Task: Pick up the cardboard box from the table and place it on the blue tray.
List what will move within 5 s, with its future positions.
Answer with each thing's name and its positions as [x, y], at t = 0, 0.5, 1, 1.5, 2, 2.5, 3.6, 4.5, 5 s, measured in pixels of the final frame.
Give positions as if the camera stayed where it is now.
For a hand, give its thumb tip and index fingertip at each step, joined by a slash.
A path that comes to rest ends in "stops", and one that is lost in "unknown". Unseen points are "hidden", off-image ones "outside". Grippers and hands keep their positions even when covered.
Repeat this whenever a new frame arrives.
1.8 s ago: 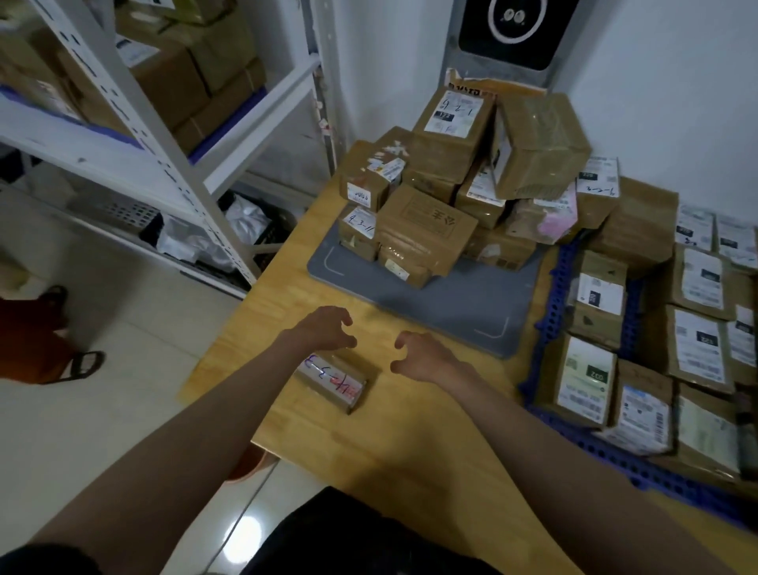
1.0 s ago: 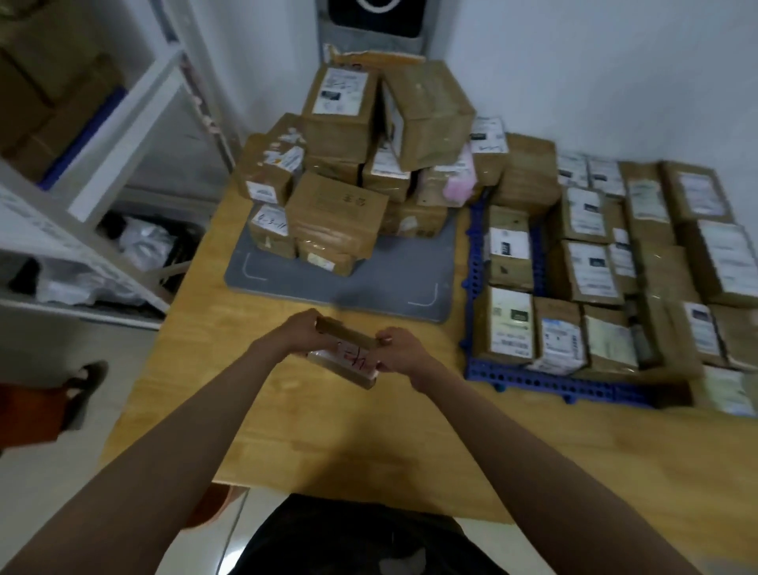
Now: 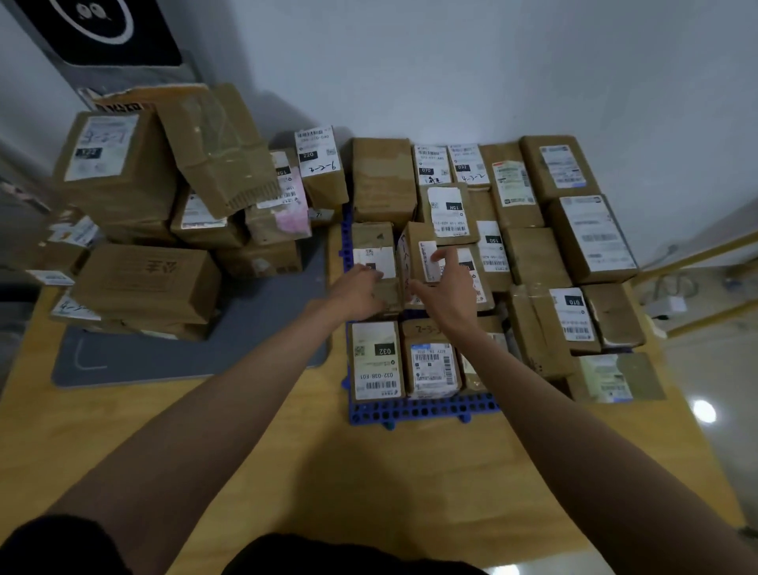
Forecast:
small cardboard box with red writing: [419, 261] [414, 278] [411, 272] [416, 283] stops
brown box with printed Chinese characters: [147, 285] [147, 285] [147, 285] [147, 285] [147, 285] [145, 284] [389, 334] [591, 366] [582, 291]
left hand: [385, 302]/[381, 270] [388, 317]/[380, 310] [373, 313]/[367, 294] [284, 325]/[277, 302] [132, 340]/[124, 323] [112, 325]/[80, 284] [354, 381]/[339, 327] [571, 408]/[551, 360] [571, 327]/[543, 276]
right hand: [409, 282]/[432, 260] [409, 301]/[424, 284] [406, 301]/[413, 287] [330, 356]/[325, 327] [221, 358]/[229, 332] [169, 327]/[207, 286] [437, 397]/[446, 352] [672, 443]/[678, 389] [655, 338]/[653, 297]

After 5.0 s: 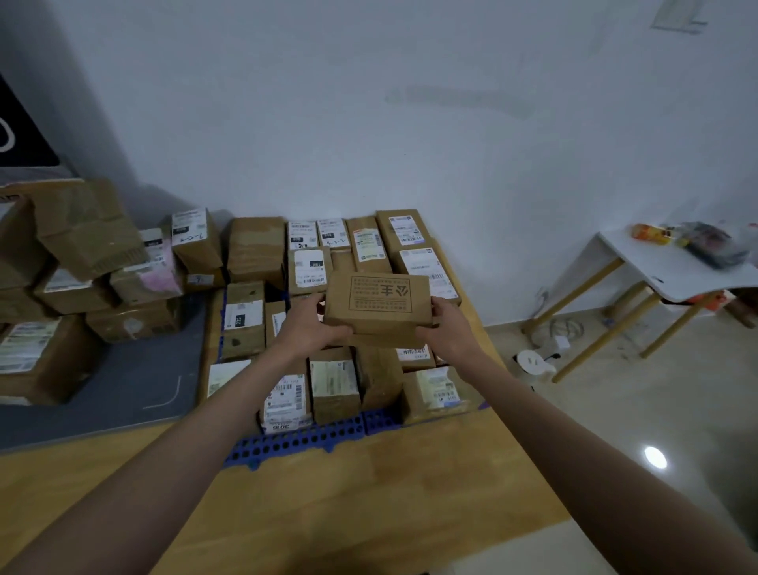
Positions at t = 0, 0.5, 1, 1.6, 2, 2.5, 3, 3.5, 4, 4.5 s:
brown box with printed Chinese characters: [378, 307] [394, 256] [389, 209] [381, 207] stops
left hand: [354, 329]/[339, 296] [381, 267]/[368, 250] [377, 224]/[367, 213] [376, 222]/[364, 211] [368, 227]/[351, 205] [378, 273]/[359, 251] [364, 330]/[341, 305] [274, 409]/[250, 372] [125, 466]/[90, 466] [38, 429]/[16, 408]
right hand: [416, 331]/[418, 303] [430, 265]/[430, 246] [415, 218]/[419, 202] [409, 212]/[411, 204] [422, 214]/[422, 194] [432, 248]/[428, 223] [421, 296]/[407, 268] [344, 365]/[329, 332] [179, 421]/[164, 376] [129, 366]/[110, 326]

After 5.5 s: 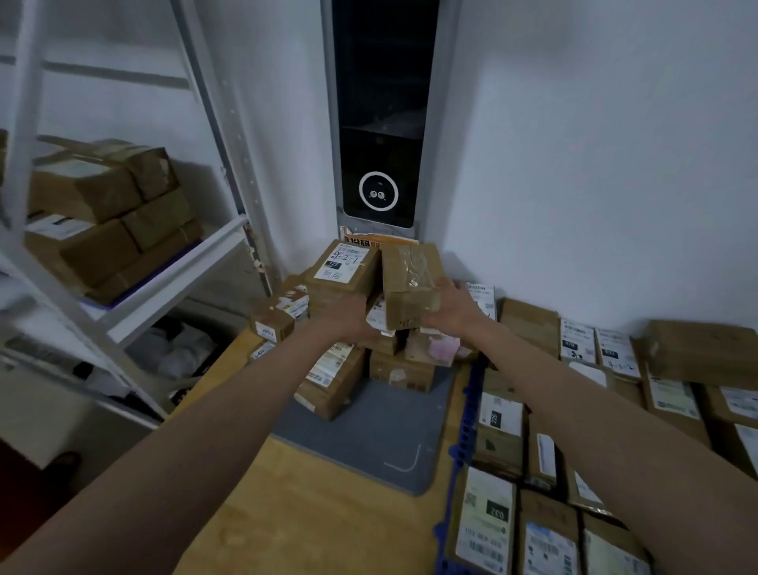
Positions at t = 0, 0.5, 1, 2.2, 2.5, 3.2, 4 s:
cardboard box with wide clear tape: [412, 285] [415, 284] [419, 299] [625, 405] [655, 408] [634, 356] [620, 335]
left hand: [381, 338]/[367, 317] [412, 312]/[381, 275] [414, 325]/[393, 293] [666, 480]/[624, 396] [698, 468]/[677, 404] [662, 379]/[635, 341] [637, 343]/[604, 314]
right hand: [414, 320]/[425, 291] [423, 298]/[436, 283] [433, 317]/[433, 306] [690, 475]/[707, 445] [723, 467]/[746, 446] [672, 374]/[691, 370] [662, 353]/[673, 348]

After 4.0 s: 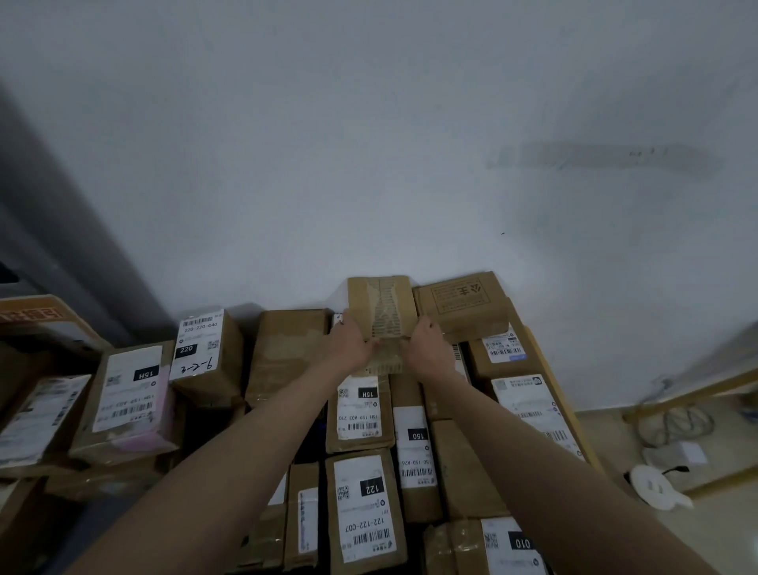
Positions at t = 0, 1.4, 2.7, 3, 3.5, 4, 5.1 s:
cardboard box with label marked 9-2-1: outside outside outside outside outside outside [291, 567]
left hand: [381, 336]/[349, 308] outside outside outside outside outside outside
right hand: [405, 339]/[419, 325] outside outside outside outside outside outside

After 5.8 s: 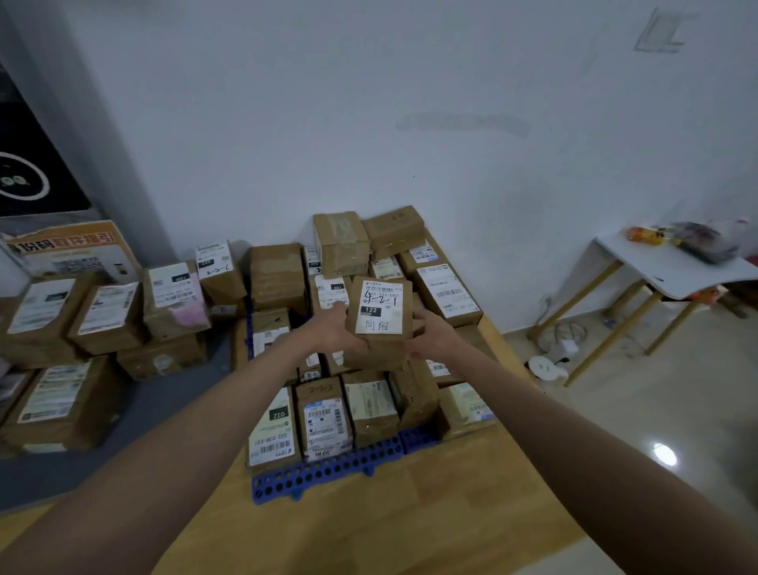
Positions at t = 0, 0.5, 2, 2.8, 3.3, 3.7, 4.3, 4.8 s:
cardboard box with label marked 9-2-1: [380, 320] [401, 291] [393, 269] stops
left hand: [370, 346]/[354, 314] [401, 308]/[382, 286] [388, 309]/[373, 293] [314, 397]/[293, 369] [227, 461]/[210, 423] [170, 495]/[153, 448] [94, 527]/[69, 487] outside
right hand: [396, 345]/[401, 318] [427, 304]/[428, 281] [433, 304]/[429, 283] [374, 368]/[361, 340] [293, 430]/[284, 391] [253, 455]/[246, 409] [189, 476]/[178, 435] [52, 460]/[58, 423]

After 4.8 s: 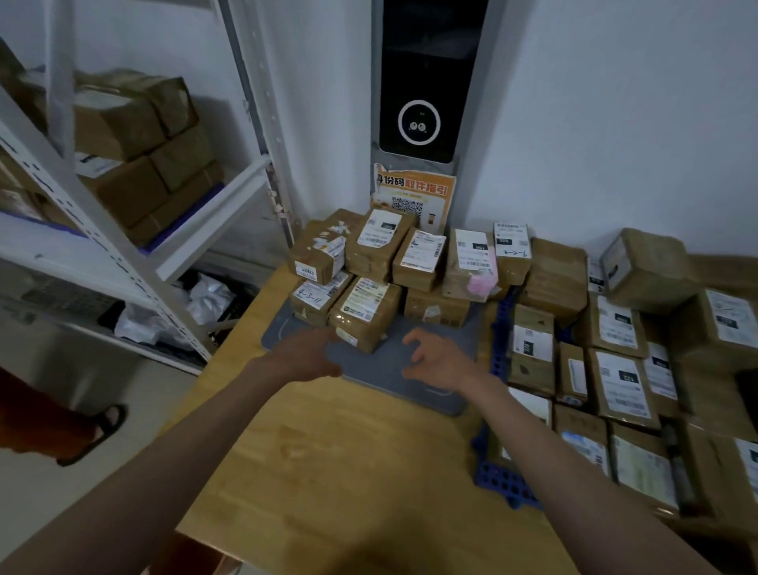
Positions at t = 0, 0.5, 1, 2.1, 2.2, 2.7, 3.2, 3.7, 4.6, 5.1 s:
long cardboard box with torn stickers: [328, 247] [328, 247] [327, 240] [311, 290] [317, 301] [406, 371] [502, 440] [560, 464] [665, 431] [676, 362]
left hand: [342, 366]/[336, 333] [299, 296]/[297, 272] [306, 273]/[297, 244] [288, 345]/[287, 306] [292, 359]/[289, 317] [381, 451]/[379, 377] [491, 542]/[477, 439] [539, 567]/[540, 461] [668, 511]/[662, 423] [684, 422]/[670, 356]
right hand: [401, 370]/[402, 340] [330, 307]/[344, 288] [309, 269]/[326, 260] [307, 337]/[321, 306] [311, 348]/[325, 316] [416, 453]/[430, 393] [526, 549]/[536, 469] outside/[592, 501] [701, 531]/[698, 462] [709, 431]/[705, 383]

